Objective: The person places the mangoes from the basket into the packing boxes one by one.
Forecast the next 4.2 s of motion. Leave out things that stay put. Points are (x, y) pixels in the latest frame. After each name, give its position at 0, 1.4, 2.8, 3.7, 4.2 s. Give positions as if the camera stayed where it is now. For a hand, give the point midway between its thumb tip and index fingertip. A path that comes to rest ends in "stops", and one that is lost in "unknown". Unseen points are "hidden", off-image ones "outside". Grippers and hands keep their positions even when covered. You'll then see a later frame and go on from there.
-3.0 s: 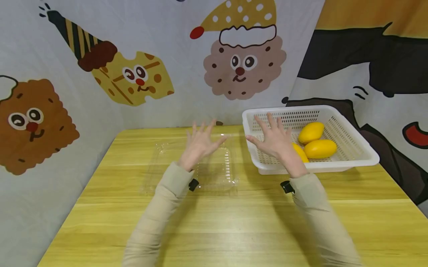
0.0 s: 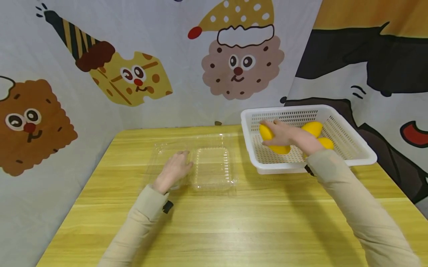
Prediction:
yellow mango: (274, 139) (217, 147) (205, 157) stops
right hand: (262, 132) (208, 138) (209, 143) (218, 133) (252, 121)

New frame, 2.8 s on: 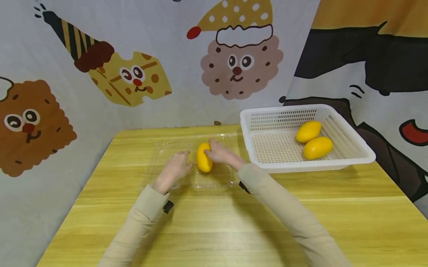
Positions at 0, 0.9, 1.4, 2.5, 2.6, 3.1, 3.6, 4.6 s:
yellow mango: (318, 148) (318, 148) (318, 148) (318, 148) (317, 149) (315, 150) (314, 152) (305, 145)
right hand: (208, 143) (217, 132) (251, 120) (317, 143) (320, 145) (317, 151) (314, 153) (301, 146)

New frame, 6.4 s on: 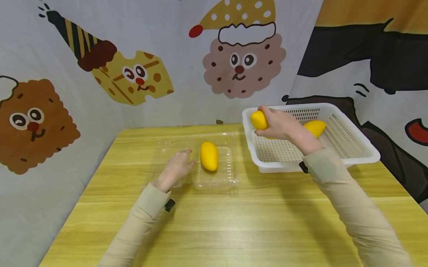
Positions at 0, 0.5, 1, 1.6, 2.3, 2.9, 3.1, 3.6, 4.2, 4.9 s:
yellow mango: (263, 122) (246, 122) (229, 130) (221, 140) (223, 153) stops
right hand: (259, 122) (243, 124) (229, 131) (221, 137) (222, 142) (221, 139) (222, 138) (230, 124) (271, 106) (300, 116)

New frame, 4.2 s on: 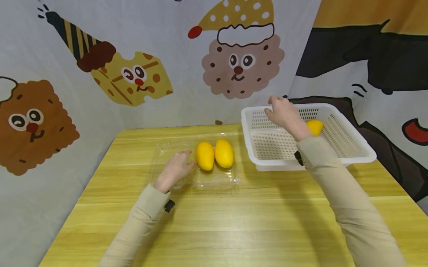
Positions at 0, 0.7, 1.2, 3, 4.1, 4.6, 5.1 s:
yellow mango: (313, 128) (313, 128) hidden hidden (295, 140) (296, 141) (295, 133)
right hand: (270, 106) (298, 117) unknown

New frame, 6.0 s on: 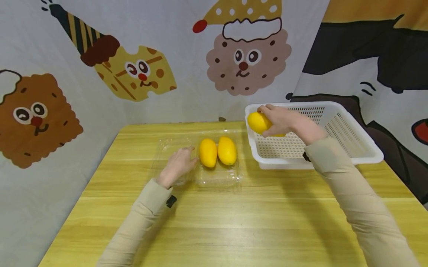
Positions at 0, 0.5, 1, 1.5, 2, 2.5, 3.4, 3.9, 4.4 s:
yellow mango: (265, 125) (240, 136) (221, 159) (216, 170) (215, 172) (201, 178) stops
left hand: (197, 154) (197, 153) (196, 154) (196, 154) (196, 153) (179, 147) (155, 158) (148, 140) (155, 129)
right hand: (262, 123) (239, 137) (221, 159) (215, 169) (215, 169) (230, 150) (236, 152) (233, 153) (224, 157)

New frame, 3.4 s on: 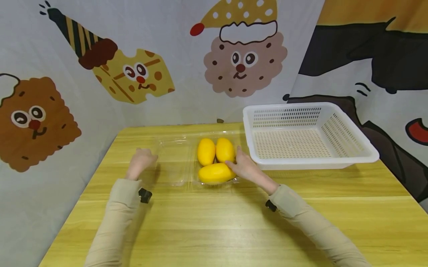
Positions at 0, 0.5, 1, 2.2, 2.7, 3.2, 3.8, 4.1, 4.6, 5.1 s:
left hand: (154, 160) (147, 142) (154, 131) (188, 145) (187, 148) (188, 149) unknown
right hand: (234, 153) (231, 154) (223, 158) (227, 138) (220, 140) (220, 140) (221, 139) (222, 147) (224, 176) (222, 190)

